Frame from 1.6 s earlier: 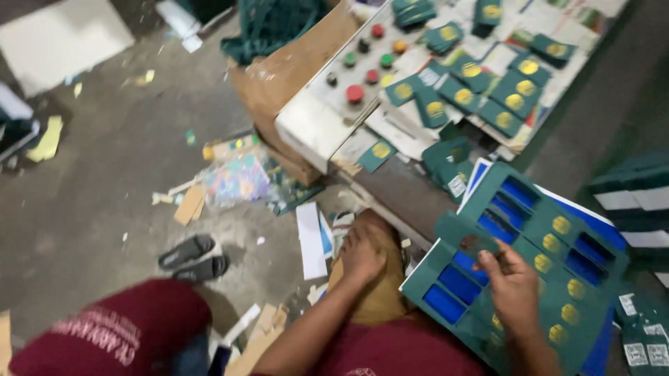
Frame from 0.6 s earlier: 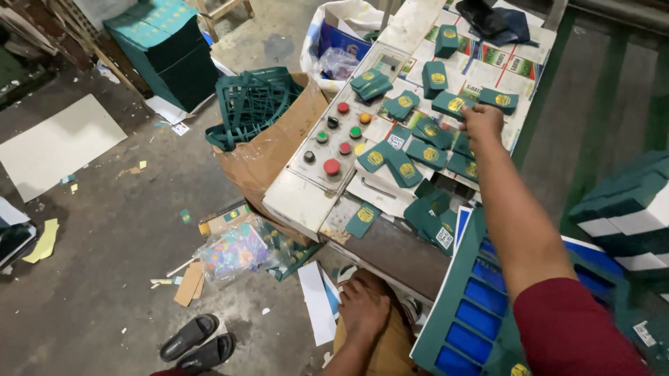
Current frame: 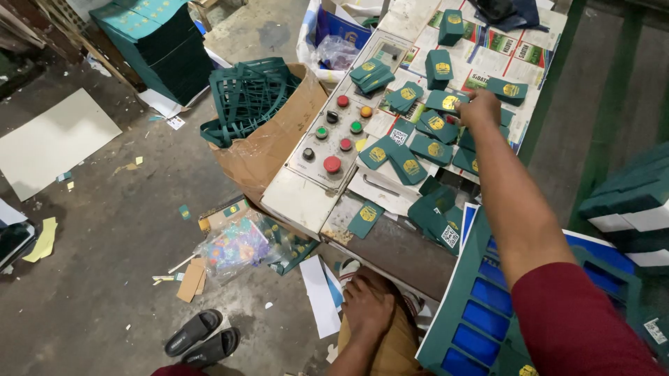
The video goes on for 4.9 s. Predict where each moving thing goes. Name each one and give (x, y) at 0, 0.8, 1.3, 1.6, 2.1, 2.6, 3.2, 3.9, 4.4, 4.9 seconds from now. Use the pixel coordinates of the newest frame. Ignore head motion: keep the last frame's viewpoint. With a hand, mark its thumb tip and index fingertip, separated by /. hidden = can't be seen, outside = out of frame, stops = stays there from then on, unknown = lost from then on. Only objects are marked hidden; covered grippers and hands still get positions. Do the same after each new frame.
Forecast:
stack of green die-cut card sheets: (528, 313) (528, 313) (528, 313) (555, 340) (561, 338) (581, 319) (543, 312) (537, 310) stops
left hand: (389, 296)/(354, 277) (389, 295)/(354, 277) (391, 292)/(357, 273) (387, 297)/(356, 278) (363, 276)/(349, 261) (526, 301)/(526, 279) (562, 250)/(543, 220) (539, 232)/(523, 218) (537, 234)/(522, 222) (537, 233)/(526, 223)
right hand: (456, 106)/(470, 99) (430, 127)/(441, 111) (463, 147)/(474, 108) (592, 257)/(605, 234) (657, 315)/(662, 302) (608, 211)/(601, 212) (580, 220)/(571, 222) (571, 219)/(560, 227) stops

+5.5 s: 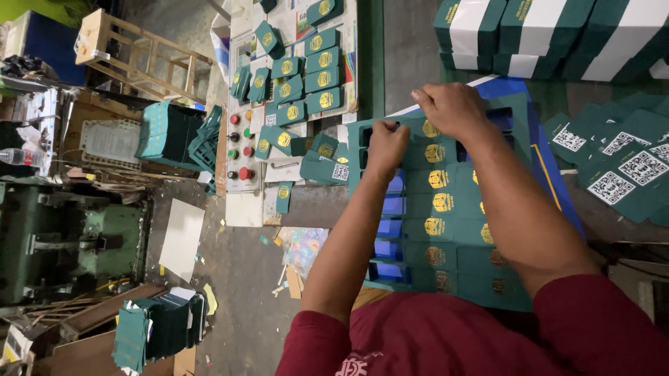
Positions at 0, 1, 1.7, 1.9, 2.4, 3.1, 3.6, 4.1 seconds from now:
bunch of green cards with gold logo: (428, 128) (429, 131) (429, 132) (429, 132) (427, 135) (418, 138) (418, 136) (409, 139)
left hand: (405, 128)/(392, 126) (409, 134)/(394, 127) (406, 123)/(401, 132) (408, 126)/(400, 131) (402, 125)/(400, 132) (421, 150)/(401, 135) (421, 154)/(396, 127) (419, 151)/(399, 142)
right hand: (414, 93)/(428, 104) (408, 107)/(417, 109) (413, 94)/(425, 108) (412, 96)/(422, 110) (407, 99)/(421, 117) (390, 111)/(397, 112) (386, 106)/(406, 118) (386, 108)/(410, 116)

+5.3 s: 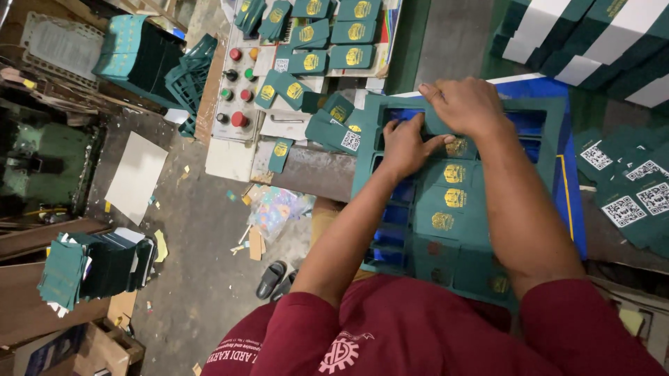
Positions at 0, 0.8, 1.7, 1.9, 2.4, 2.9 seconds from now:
left hand: (450, 142)/(425, 131) (447, 147)/(426, 119) (421, 117)/(421, 112) (421, 109)/(419, 114) stops
right hand: (423, 88)/(437, 99) (438, 78)/(434, 89) (439, 77)/(429, 95) (434, 82)/(431, 96) (432, 89)/(441, 98) (439, 81)/(439, 93)

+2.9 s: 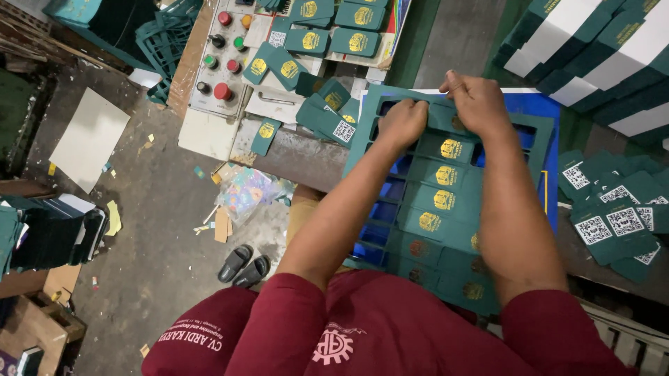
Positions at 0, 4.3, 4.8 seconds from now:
stack of green die-cut card sheets: (445, 198) (431, 159) (426, 168)
left hand: (423, 102)/(417, 110) (504, 90)/(507, 80) (508, 96)/(512, 86)

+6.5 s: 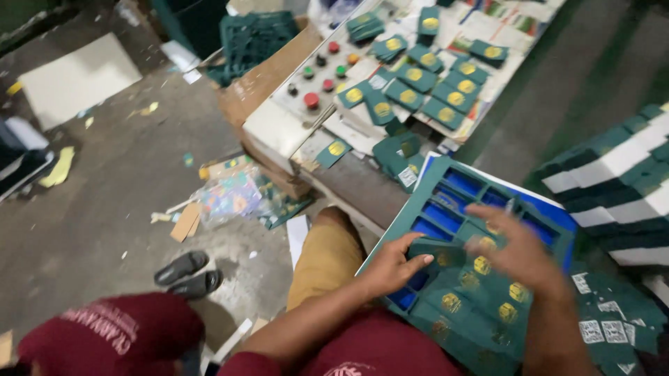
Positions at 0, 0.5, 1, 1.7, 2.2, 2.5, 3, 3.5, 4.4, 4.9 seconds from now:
bunch of green cards with gold logo: (437, 253) (469, 260) (480, 258) (482, 260) (454, 247) (447, 230) (448, 209) (422, 88) (411, 97) hidden
left hand: (433, 258)/(432, 242) (458, 268)/(464, 245) (459, 267)/(470, 236) (449, 262)/(469, 235) (434, 242)/(436, 238) (427, 229)/(429, 228) (362, 213)/(358, 206) (332, 251)/(324, 238) (329, 253)/(324, 242) (331, 253)/(327, 243)
right hand: (480, 237)/(475, 208) (471, 275)/(480, 256) (470, 271)/(498, 243) (486, 278)/(494, 256) (468, 265)/(476, 242) (469, 248)/(470, 231) (468, 221)/(470, 209) (441, 95)/(441, 97) (426, 100)/(431, 104) (490, 185)/(492, 177)

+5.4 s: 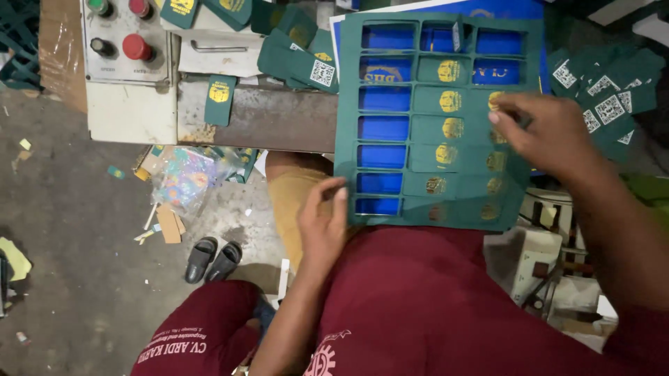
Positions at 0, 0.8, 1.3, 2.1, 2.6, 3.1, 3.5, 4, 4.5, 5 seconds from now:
stack of green die-cut card sheets: (439, 125) (424, 128) stops
green card with gold logo and QR code: (457, 37) (449, 13) (341, 7) outside stops
left hand: (337, 190)/(334, 180) (416, 71)/(398, 55) (331, 14)/(323, 5) outside (367, 48)/(355, 39) (430, 94)/(400, 59) (423, 58)/(382, 47) (402, 48)/(385, 50) (406, 43)/(394, 47) (399, 48)/(380, 46)
right hand: (491, 124)/(492, 106) (442, 25)/(443, 15) (431, 76)/(441, 34) (436, 71)/(437, 58) (466, 45)/(467, 32) (468, 12)/(470, 2) (460, 4)/outside (433, 38)/(432, 31) (419, 37)/(421, 48) (419, 40)/(421, 53)

